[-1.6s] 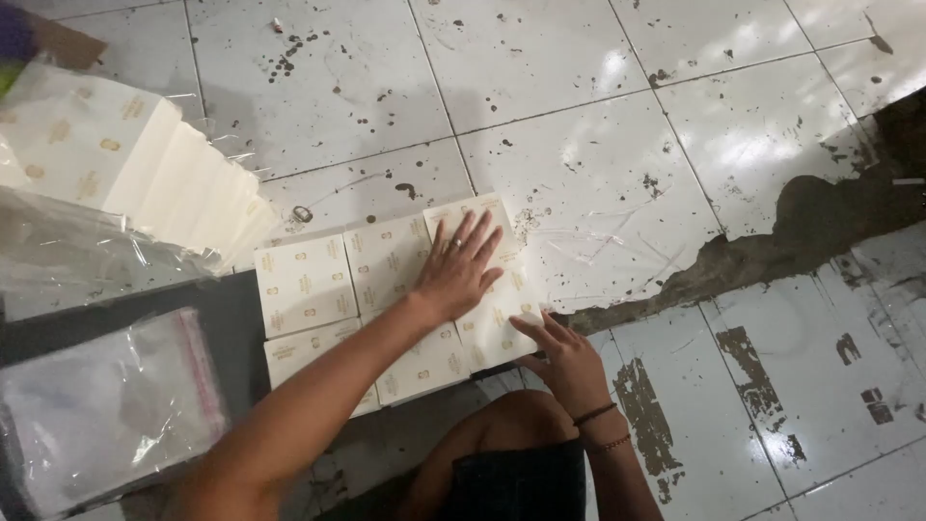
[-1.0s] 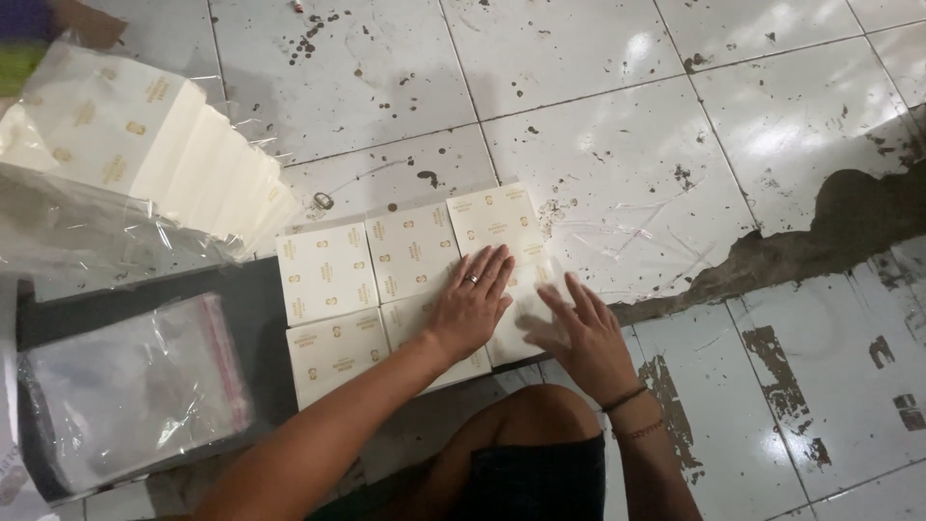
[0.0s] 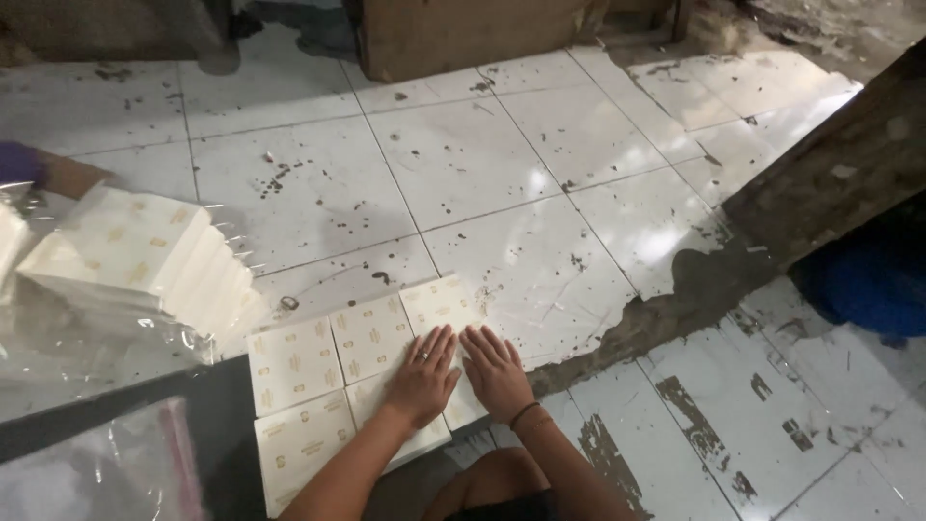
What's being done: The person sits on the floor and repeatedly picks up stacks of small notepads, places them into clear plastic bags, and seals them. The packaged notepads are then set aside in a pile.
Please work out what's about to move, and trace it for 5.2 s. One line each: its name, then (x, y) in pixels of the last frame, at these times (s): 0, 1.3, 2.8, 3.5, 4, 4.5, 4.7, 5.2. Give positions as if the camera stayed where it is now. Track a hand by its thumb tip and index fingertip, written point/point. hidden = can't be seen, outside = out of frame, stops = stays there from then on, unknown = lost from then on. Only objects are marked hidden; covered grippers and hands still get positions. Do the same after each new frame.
stack of cream notepads with gold print: (305, 447) (305, 447) (315, 445) (321, 440) (318, 450) (387, 412) (415, 394) (411, 399)
left hand: (462, 371)/(457, 337) (409, 459)/(402, 418) (219, 465)/(266, 456) (292, 439)/(257, 492) (308, 441)/(283, 443) (388, 438)/(364, 393) (404, 415)/(386, 383) (413, 421)/(379, 376)
right hand: (464, 363)/(458, 335) (466, 370)/(460, 342) (456, 438)/(466, 440) (457, 441)/(461, 442) (455, 444)/(456, 449) (397, 451)/(395, 391) (427, 421)/(428, 373) (437, 423)/(445, 373)

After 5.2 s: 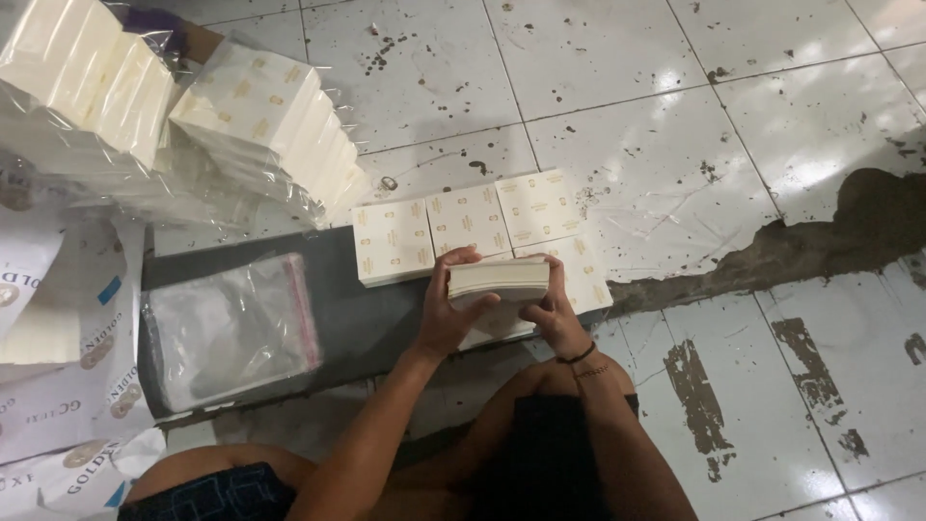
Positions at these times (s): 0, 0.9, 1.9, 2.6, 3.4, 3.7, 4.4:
stack of cream notepads with gold print: (498, 281) (498, 289) (504, 280) (502, 274) (506, 297) stops
left hand: (500, 296)/(470, 250) (491, 305)/(473, 266) (495, 258)/(478, 268) (461, 272)/(447, 255) (496, 321)/(475, 276) (495, 311)/(475, 281) (454, 275)/(478, 281)
right hand: (520, 306)/(536, 260) (520, 305)/(528, 267) (509, 267)/(517, 246) (504, 286)/(517, 258) (506, 314)/(522, 276) stops

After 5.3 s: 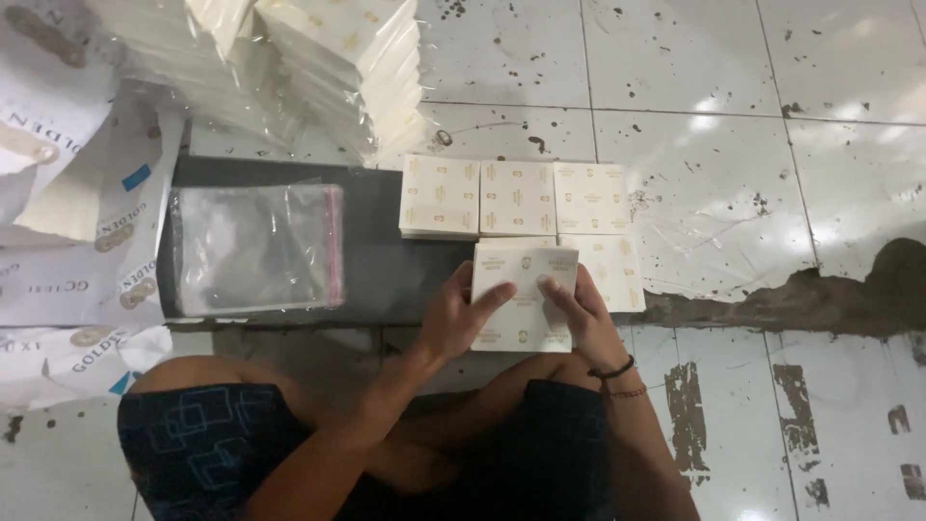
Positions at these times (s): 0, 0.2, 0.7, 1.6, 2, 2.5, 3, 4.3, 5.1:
stack of cream notepads with gold print: (524, 297) (504, 324) (465, 352) (506, 322) (509, 318) (517, 319) (526, 321) (551, 301) (554, 292)
clear self-seal plastic bag: (258, 247) (258, 247) (258, 247) (262, 247) (311, 242) (382, 204) (393, 219) (473, 224) (493, 229)
left hand: (516, 282)/(497, 283) (475, 292)/(471, 304) (427, 330)/(442, 323) (337, 261)/(328, 256) (367, 227)/(350, 218) (355, 203)/(279, 190) (383, 222)/(377, 226) (528, 263)/(523, 264) (492, 288)/(496, 274)
right hand: (550, 280)/(542, 264) (526, 305)/(519, 282) (479, 330)/(499, 307) (527, 316)/(529, 289) (533, 314)/(539, 285) (544, 311)/(548, 286) (552, 318)/(546, 298) (581, 289)/(586, 284) (585, 288)/(597, 288)

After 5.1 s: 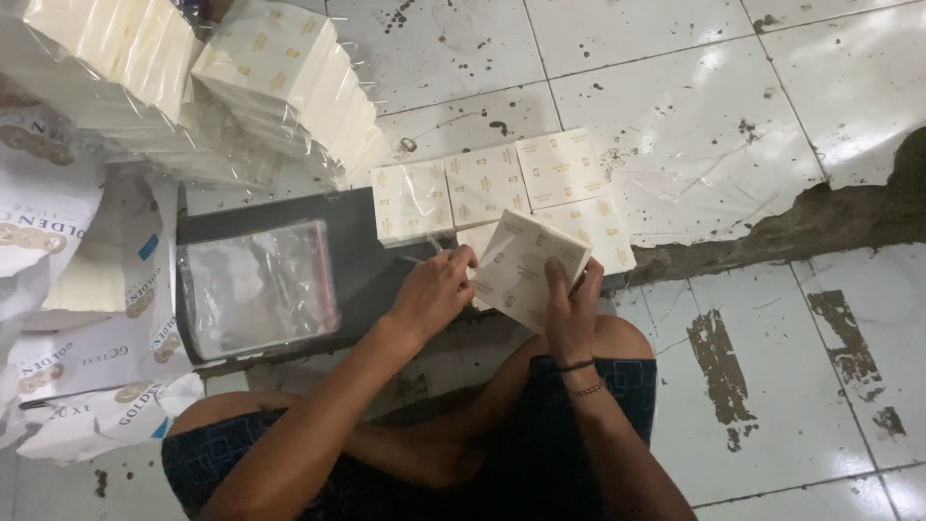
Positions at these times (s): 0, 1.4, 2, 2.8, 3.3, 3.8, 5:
stack of cream notepads with gold print: (530, 272) (485, 273) (487, 272) (471, 307) (485, 277) (520, 263) (506, 252)
clear self-seal plastic bag: (451, 224) (444, 232) (468, 248) (475, 302) (489, 266) (518, 250) (503, 242)
left hand: (469, 281)/(471, 267) (467, 257)/(460, 262) (472, 274)/(464, 274) (463, 274)/(460, 276) (432, 269)/(451, 256) (474, 230)/(473, 243) (440, 204)/(435, 209)
right hand: (556, 262)/(573, 259) (501, 297)/(512, 262) (513, 302)/(514, 267) (515, 301)/(502, 271) (515, 275)/(525, 256) (534, 241)/(530, 226) (539, 202)/(551, 193)

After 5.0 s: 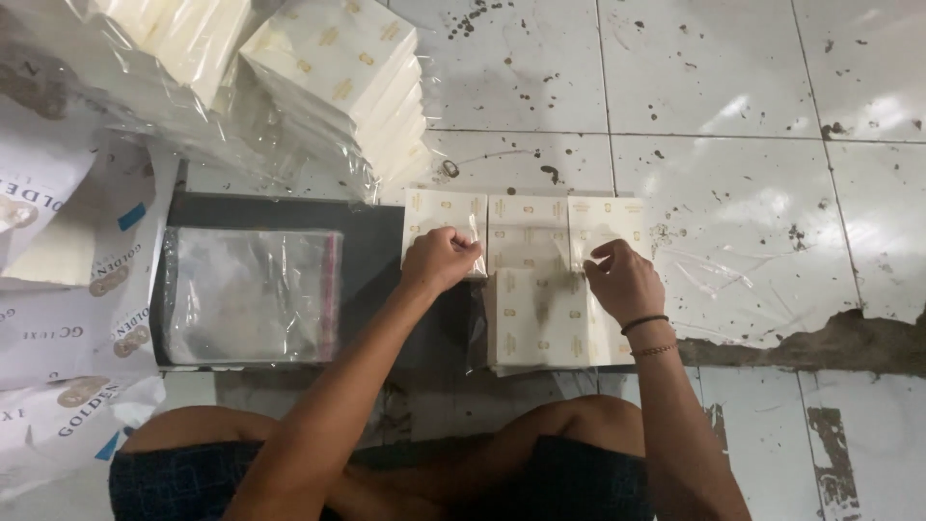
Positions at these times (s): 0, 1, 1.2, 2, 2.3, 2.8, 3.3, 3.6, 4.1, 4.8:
clear self-seal plastic bag: (535, 302) (532, 302) (528, 303) (534, 300) (536, 304) (537, 318) (543, 321) (545, 320) (538, 328) (538, 330)
thin adhesive backing strip: (538, 249) (521, 227) (704, 263) hidden hidden hidden hidden hidden hidden hidden
left hand: (480, 250)/(469, 251) (473, 235)/(472, 232) (462, 236)/(467, 243) (470, 249)/(463, 246) (485, 254)/(471, 245) (490, 277)/(483, 268) (479, 234)/(489, 268) (492, 282)/(479, 265) (482, 311)/(466, 301) (502, 332)/(491, 307)
right hand: (581, 268)/(594, 260) (542, 198)/(545, 193) (743, 223)/(736, 238) (578, 246)/(577, 245) (586, 252)/(581, 236) (577, 279)/(579, 267) (623, 243)/(588, 271) (602, 287)/(598, 278) (593, 312)/(589, 302) (579, 335)/(583, 313)

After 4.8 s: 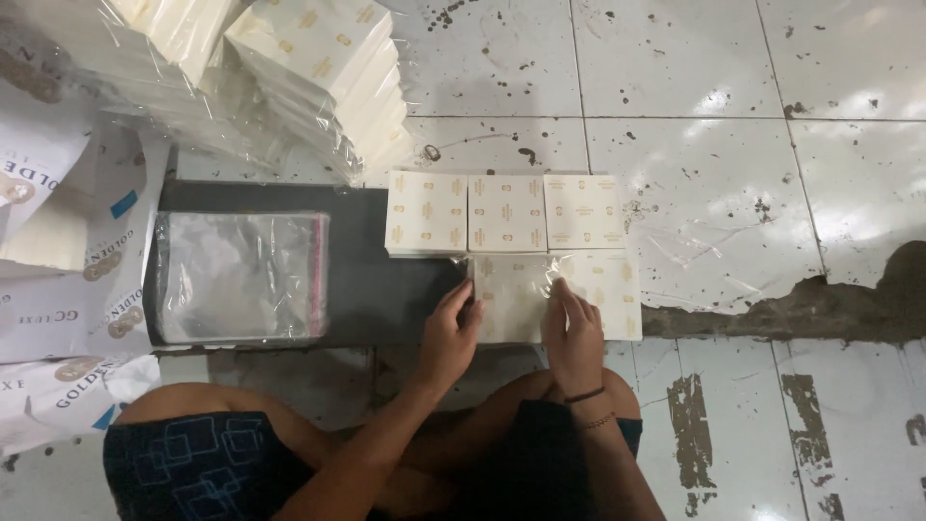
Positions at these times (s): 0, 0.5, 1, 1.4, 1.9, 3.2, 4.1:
stack of cream notepads with gold print: (515, 298) (503, 309) (519, 308) (522, 307) (407, 332) (316, 12) (316, 12)
clear self-seal plastic bag: (515, 298) (502, 310) (518, 309) (521, 307) (402, 331) (316, 12) (316, 12)
left hand: (481, 302)/(471, 282) (473, 298)/(448, 287) (494, 336)/(476, 285) (501, 322)/(503, 291) (385, 303)/(392, 303) (279, 267)/(266, 246) (297, 267)/(284, 254)
right hand: (555, 305)/(558, 284) (527, 298)/(559, 276) (541, 329)/(544, 287) (536, 330)/(545, 284) (459, 311)/(456, 294) (381, 115)/(386, 133) (340, 285)/(349, 290)

